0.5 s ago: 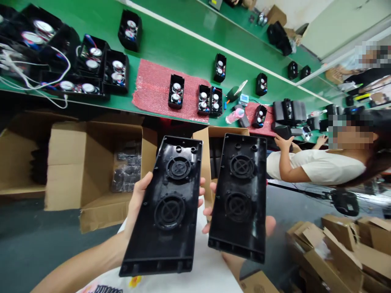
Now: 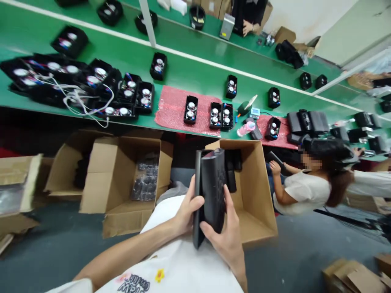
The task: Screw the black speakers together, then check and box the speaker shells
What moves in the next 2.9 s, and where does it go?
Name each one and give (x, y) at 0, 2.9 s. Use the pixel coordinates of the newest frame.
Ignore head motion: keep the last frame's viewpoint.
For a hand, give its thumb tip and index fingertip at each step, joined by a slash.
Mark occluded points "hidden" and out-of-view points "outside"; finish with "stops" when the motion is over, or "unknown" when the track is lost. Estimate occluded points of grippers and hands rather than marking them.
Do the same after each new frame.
black speaker shell half: (213, 191) (239, 171)
right hand: (205, 221)/(227, 189) (245, 173)/(247, 174)

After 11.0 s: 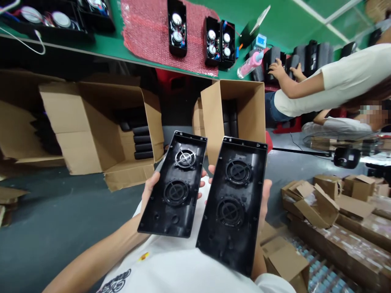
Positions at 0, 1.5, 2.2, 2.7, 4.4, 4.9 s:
black speaker shell half: (176, 184) (232, 141) hidden hidden hidden hidden
black speaker shell half: hidden (241, 144) (219, 153) (223, 155) hidden hidden
left hand: (161, 169)/(196, 171) (241, 148)/(234, 136) (205, 154)/(203, 155) (206, 159)/(204, 162) (140, 152)/(137, 153) (141, 153)/(139, 154)

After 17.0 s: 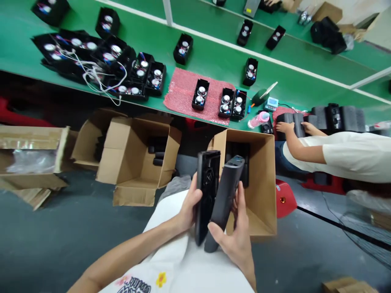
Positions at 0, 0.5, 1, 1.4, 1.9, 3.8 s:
black speaker shell half: (207, 195) (208, 191) (211, 188) (227, 182) hidden hidden
black speaker shell half: (225, 202) (221, 184) (224, 180) (234, 186) (245, 184) hidden
left hand: (199, 189)/(211, 172) (211, 192)/(213, 164) (222, 191)/(216, 159) (234, 183)/(227, 168) (242, 184)/(240, 179) (161, 159)/(162, 161)
right hand: (211, 221)/(240, 186) (210, 203)/(232, 177) unknown

